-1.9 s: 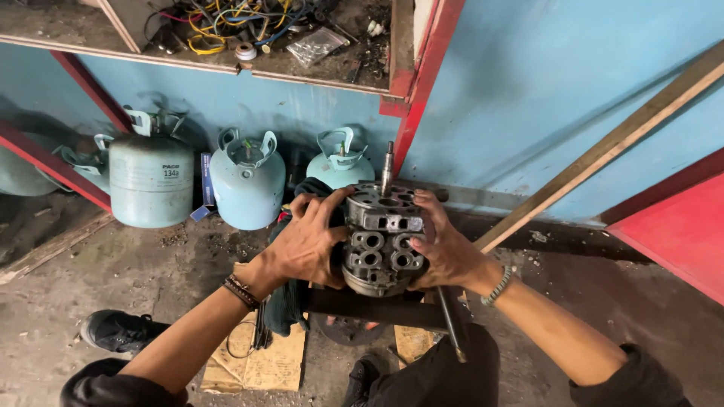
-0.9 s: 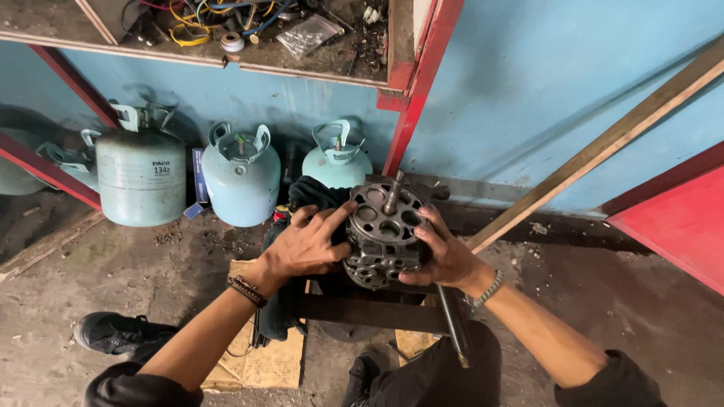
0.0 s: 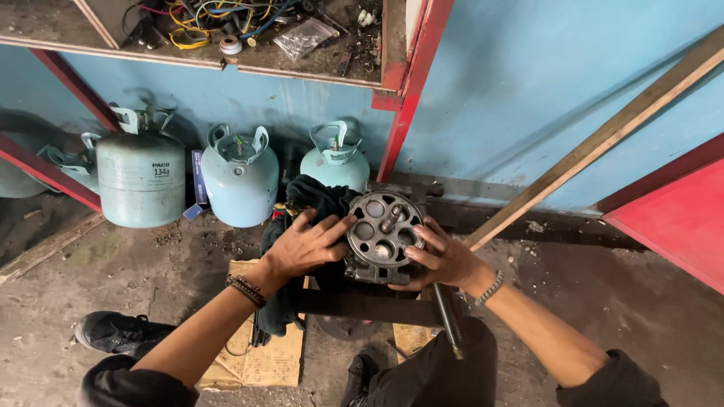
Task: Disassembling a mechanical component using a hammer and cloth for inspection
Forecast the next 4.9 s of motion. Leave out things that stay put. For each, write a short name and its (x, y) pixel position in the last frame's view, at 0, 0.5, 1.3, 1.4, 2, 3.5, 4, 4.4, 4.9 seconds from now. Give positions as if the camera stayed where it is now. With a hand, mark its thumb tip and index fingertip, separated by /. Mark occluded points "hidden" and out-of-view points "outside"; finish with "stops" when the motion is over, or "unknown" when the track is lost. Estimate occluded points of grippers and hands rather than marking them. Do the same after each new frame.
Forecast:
metal compressor body with shaft: (382, 233) (400, 255) (400, 255) (400, 255) (400, 255) (400, 255) (400, 255) (379, 239) (380, 228)
dark green cloth with yellow print: (303, 209) (303, 209) (298, 227) (286, 224) (353, 228) (331, 297) (421, 279) (401, 280) (393, 317)
left hand: (341, 242)/(345, 247) (333, 252)/(346, 240) (276, 229)/(272, 210) (259, 229)/(248, 215) (365, 255)/(351, 195) (342, 308)/(334, 302) (375, 286)/(337, 223) (372, 270)/(341, 224) (359, 354)/(341, 285)
right hand: (397, 273)/(391, 282) (423, 267)/(415, 259) (450, 317)/(448, 310) (423, 326)/(424, 315) (406, 326)/(407, 312) (371, 401)/(380, 287) (444, 249)/(465, 229) (424, 248)/(433, 236) (444, 320)/(449, 300)

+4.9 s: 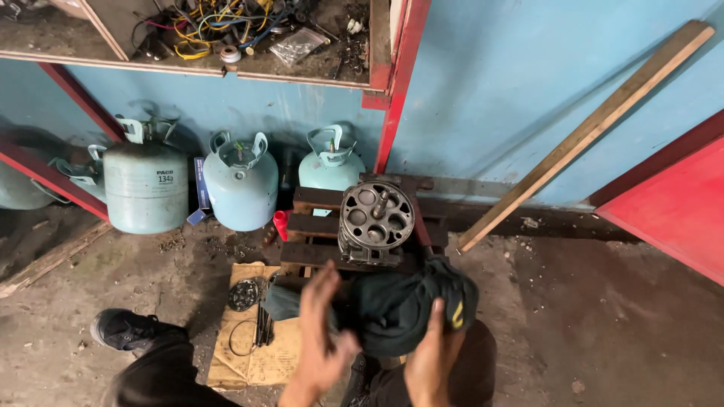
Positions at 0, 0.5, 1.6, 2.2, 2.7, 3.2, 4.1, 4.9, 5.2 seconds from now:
dark green cloth with yellow print: (390, 305) (283, 250) (313, 232) (309, 250) (318, 251) (325, 252) (326, 259) (304, 260) (304, 260)
claw hammer with red and black handle: (422, 230) (422, 230) (459, 222) (460, 269) (439, 270) (389, 262) (437, 266) (490, 312) (498, 314)
left hand: (357, 336)/(340, 273) (283, 264)/(272, 243) (366, 271)/(337, 205) (297, 252)/(296, 230) (284, 237)/(292, 218) (312, 241)/(317, 204) (347, 276)/(345, 206) (411, 259)/(345, 204) (390, 261)/(362, 194)
right hand: (440, 307)/(445, 289) (424, 268)/(435, 249) (455, 237)/(463, 238) (478, 306)/(486, 279) (476, 298)/(468, 284) (456, 282)/(449, 269) (501, 295)/(493, 297) (504, 342)/(494, 348) (494, 331)/(480, 326)

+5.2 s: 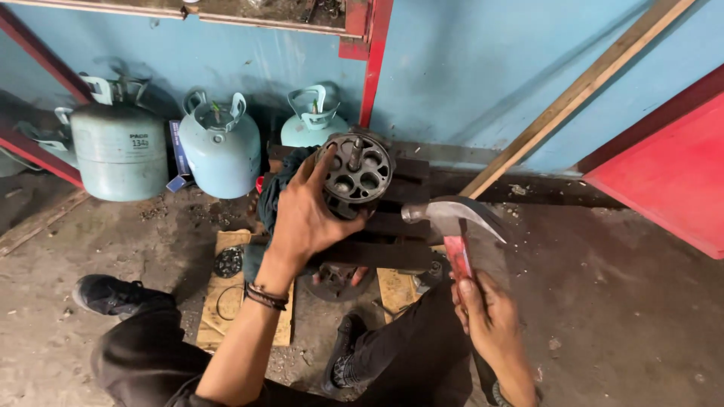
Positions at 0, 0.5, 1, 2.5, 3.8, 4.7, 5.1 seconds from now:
claw hammer with red and black handle: (458, 254) (448, 246) (445, 231) (393, 192) (395, 187) (426, 128) (423, 124)
left hand: (362, 216)/(333, 147) (338, 199)/(331, 129) (342, 183)/(335, 127) (363, 221)/(312, 166) (364, 221)/(315, 170) (369, 224)/(325, 171) (369, 227)/(327, 174)
right hand: (463, 282)/(451, 279) (451, 276)/(440, 271) (450, 259)/(437, 255) (414, 218)/(406, 214) (414, 217)/(408, 210) (446, 148)/(448, 172) (440, 145)/(442, 168)

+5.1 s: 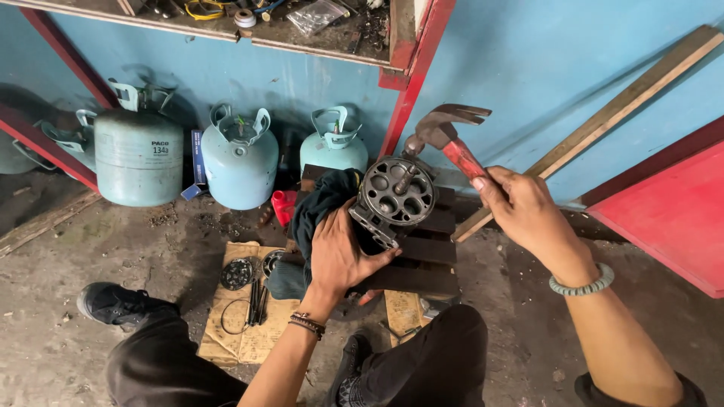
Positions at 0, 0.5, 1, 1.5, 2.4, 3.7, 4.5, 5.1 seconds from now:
claw hammer with red and black handle: (464, 158) (436, 158) (429, 154) (426, 153) (410, 179) (510, 218) (442, 227) (438, 253)
right hand: (480, 179)/(480, 202) (454, 179)/(459, 199) (451, 175)/(455, 196) (450, 169)/(457, 191) (430, 203)/(432, 209) (527, 247)/(521, 251) (438, 247)/(447, 236) (425, 249)/(443, 245)

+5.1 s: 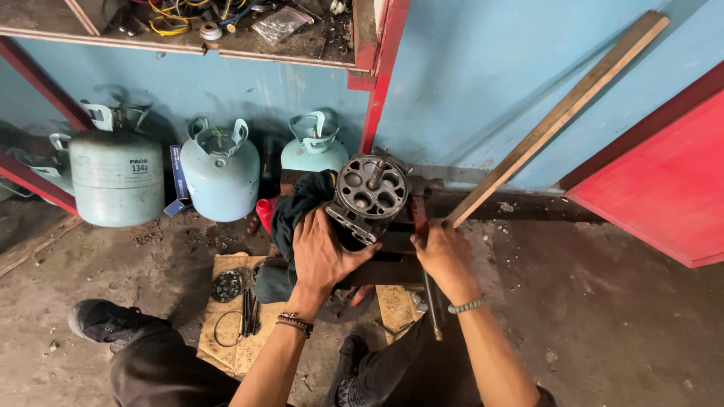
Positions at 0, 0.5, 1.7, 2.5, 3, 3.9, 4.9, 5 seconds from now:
dark green cloth with yellow print: (294, 220) (294, 220) (352, 254) (313, 262) (294, 246) (313, 249) (314, 235) (314, 235)
left hand: (379, 247)/(331, 206) (372, 242)/(329, 207) (347, 266)/(344, 245) (328, 270)/(328, 237) (314, 269)/(307, 247) (202, 280)/(209, 294) (252, 311)/(248, 312) (251, 309)/(250, 309)
right hand: (412, 241)/(429, 236) (393, 266)/(397, 247) (396, 226)/(396, 204) (345, 285)/(333, 261) (282, 271)/(269, 228) (300, 265)/(284, 219) (293, 262)/(291, 229) (290, 266)/(289, 229)

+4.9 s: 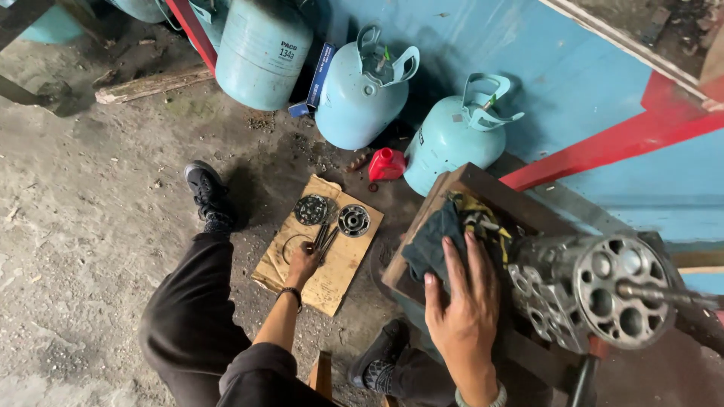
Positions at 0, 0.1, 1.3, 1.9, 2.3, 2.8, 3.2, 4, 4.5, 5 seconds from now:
dark round perforated valve plate: (312, 209) (312, 209) (310, 199) (313, 196) (318, 193) (321, 190) (326, 194) (312, 248) (317, 269) (347, 317)
left hand: (319, 250)/(314, 248) (319, 247)/(317, 246) (311, 222)/(301, 211) (315, 218)/(303, 204) (319, 214)/(303, 199) (322, 215)/(310, 195) (326, 217)/(321, 200) (296, 247)/(307, 249) (310, 246)/(325, 258) (333, 292)/(347, 301)
right hand: (427, 277)/(446, 241) (421, 278)/(444, 240) (324, 230)/(334, 223) (323, 215)/(336, 207) (324, 214)/(345, 202) (325, 213)/(348, 201) (329, 215)/(344, 203) (327, 269)/(328, 270) (331, 286)/(332, 284) (361, 322)/(360, 323)

